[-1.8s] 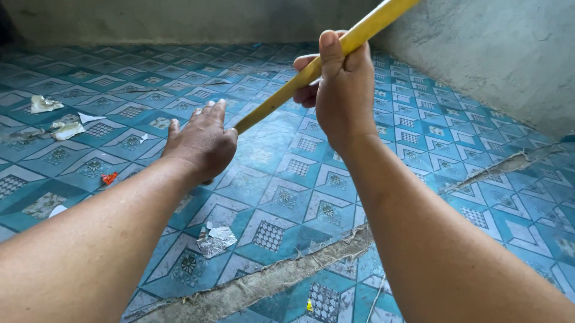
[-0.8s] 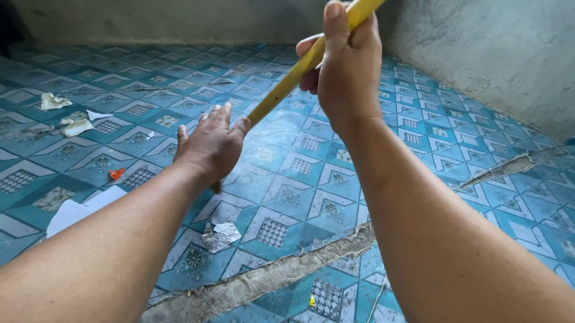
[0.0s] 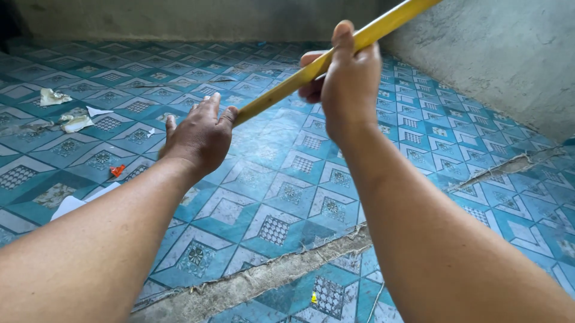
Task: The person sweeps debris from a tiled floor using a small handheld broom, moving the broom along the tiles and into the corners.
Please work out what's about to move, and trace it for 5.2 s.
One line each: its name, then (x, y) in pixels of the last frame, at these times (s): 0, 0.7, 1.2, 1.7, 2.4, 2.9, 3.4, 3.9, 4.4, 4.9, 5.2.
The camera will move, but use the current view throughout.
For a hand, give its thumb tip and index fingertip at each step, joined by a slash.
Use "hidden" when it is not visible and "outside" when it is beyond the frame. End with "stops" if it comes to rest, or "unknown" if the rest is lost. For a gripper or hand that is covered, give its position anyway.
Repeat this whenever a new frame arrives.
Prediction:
yellow-handled broom: (279, 92) (306, 126) (279, 114) (301, 111) (311, 88) (360, 125) (411, 113) (419, 131) (446, 115) (425, 127) (442, 110)
left hand: (230, 107)/(214, 95) (236, 151)/(227, 112) (219, 149)/(219, 109) (245, 145)/(234, 112) (262, 134)/(251, 103) (293, 149)/(288, 119) (341, 152)/(336, 120) (356, 160)/(351, 129) (361, 162)/(368, 124) (376, 158)/(370, 123) (378, 154)/(380, 119)
right hand: (348, 22)/(340, 36) (319, 66)/(320, 88) (287, 74)/(292, 86) (307, 75)/(312, 76) (335, 34)/(333, 39) (378, 84)/(379, 91) (423, 67)/(429, 69) (451, 86)/(441, 97) (465, 68)/(470, 70) (446, 98)/(444, 100) (456, 84)/(463, 77)

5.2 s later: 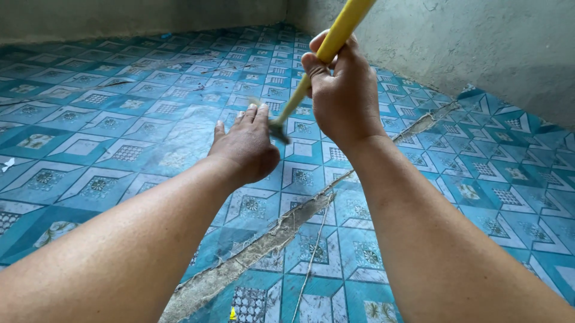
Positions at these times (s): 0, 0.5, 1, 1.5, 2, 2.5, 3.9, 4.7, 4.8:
yellow-handled broom: (303, 88) (320, 106) (233, 102) (238, 121) (192, 94) (164, 117) (109, 152) (85, 152) (79, 146)
left hand: (263, 145)/(262, 105) (248, 161)/(248, 119) (205, 161)/(191, 106) (195, 167)/(179, 114) (145, 166)/(137, 107) (133, 183)/(104, 123) (71, 197)/(41, 132) (67, 192)/(26, 129) (58, 200)/(25, 131)
right hand: (307, 57)/(314, 47) (301, 107)/(311, 111) (276, 50)/(264, 65) (223, 55)/(239, 71) (249, 20)/(239, 38) (147, 38)/(171, 62) (79, 113)/(117, 126) (48, 104)/(95, 112) (54, 93)/(94, 114)

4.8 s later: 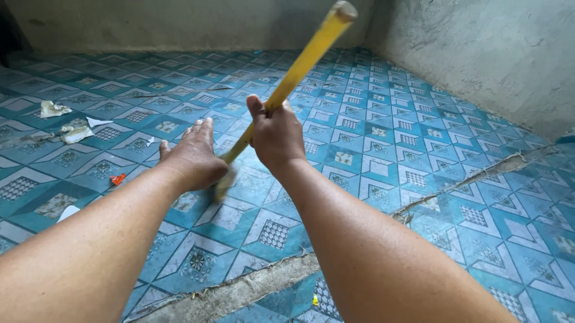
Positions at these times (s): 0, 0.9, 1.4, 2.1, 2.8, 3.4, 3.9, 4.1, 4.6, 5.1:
yellow-handled broom: (249, 135) (251, 147) (267, 107) (292, 109) (239, 100) (216, 116) (240, 94) (227, 129) (172, 112) (206, 149)
left hand: (221, 172)/(206, 119) (210, 175)/(203, 121) (226, 174)/(208, 118) (235, 180)/(225, 121) (217, 173)/(200, 121) (210, 168)/(176, 122) (192, 161)/(170, 106) (174, 168)/(157, 111) (122, 191)/(116, 119) (144, 184)/(142, 114)
right hand: (250, 96)/(259, 113) (249, 87)/(264, 100) (281, 56)/(287, 67) (334, 41)/(331, 56) (259, 34)/(264, 43) (222, 59)/(228, 68) (236, 26)/(247, 38) (217, 71)/(231, 82) (195, 44)/(204, 63) (191, 102)/(213, 115)

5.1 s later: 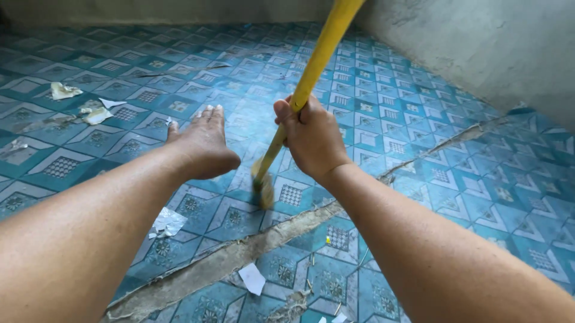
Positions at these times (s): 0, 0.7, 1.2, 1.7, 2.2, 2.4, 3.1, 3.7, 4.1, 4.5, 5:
yellow-handled broom: (282, 133) (323, 128) (338, 141) (386, 135) (370, 180) (384, 172) (422, 189) (485, 179) (443, 195) (431, 171) (391, 183)
left hand: (229, 157)/(214, 106) (265, 174)/(251, 123) (287, 177)/(277, 126) (315, 187)/(307, 133) (326, 197)/(311, 148) (337, 195)/(325, 144) (380, 209)/(364, 157) (420, 207)/(395, 160) (399, 212)/(390, 162) (378, 207)/(367, 156) (351, 223)/(334, 169)
right hand: (278, 103)/(283, 109) (333, 86)/(335, 90) (381, 101)/(373, 107) (375, 130)/(380, 128) (403, 139)/(392, 138) (440, 133)/(422, 130) (444, 155)/(438, 154) (524, 148)/(520, 141) (455, 167)/(453, 167) (498, 142)/(473, 139) (416, 150)/(406, 148)

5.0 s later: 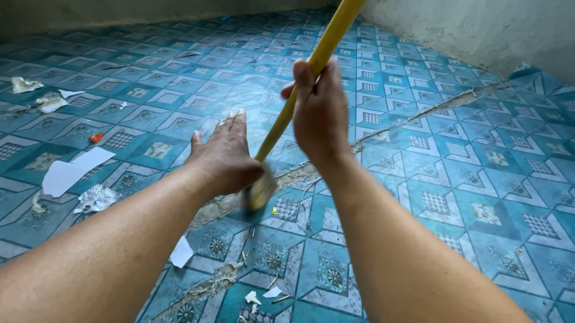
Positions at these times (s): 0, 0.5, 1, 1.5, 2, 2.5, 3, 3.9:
yellow-handled broom: (287, 112) (261, 100) (239, 119) (244, 121) (235, 118) (245, 151) (228, 116) (229, 104)
small white paper piece: (181, 252) (181, 252) (181, 252) (181, 252) (181, 252) (181, 252) (163, 243) hidden
left hand: (255, 169)/(238, 111) (213, 186)/(196, 125) (205, 186)/(187, 119) (216, 187)/(209, 121) (211, 192)/(202, 120) (216, 200)/(201, 130) (203, 194)/(189, 123) (196, 190)/(182, 123)
right hand: (300, 62)/(300, 69) outside (250, 51)/(266, 57) (216, 18)/(237, 24) (261, 20)/(266, 21) (237, 108)/(249, 123) (239, 51)/(244, 63) (261, 26)/(264, 37)

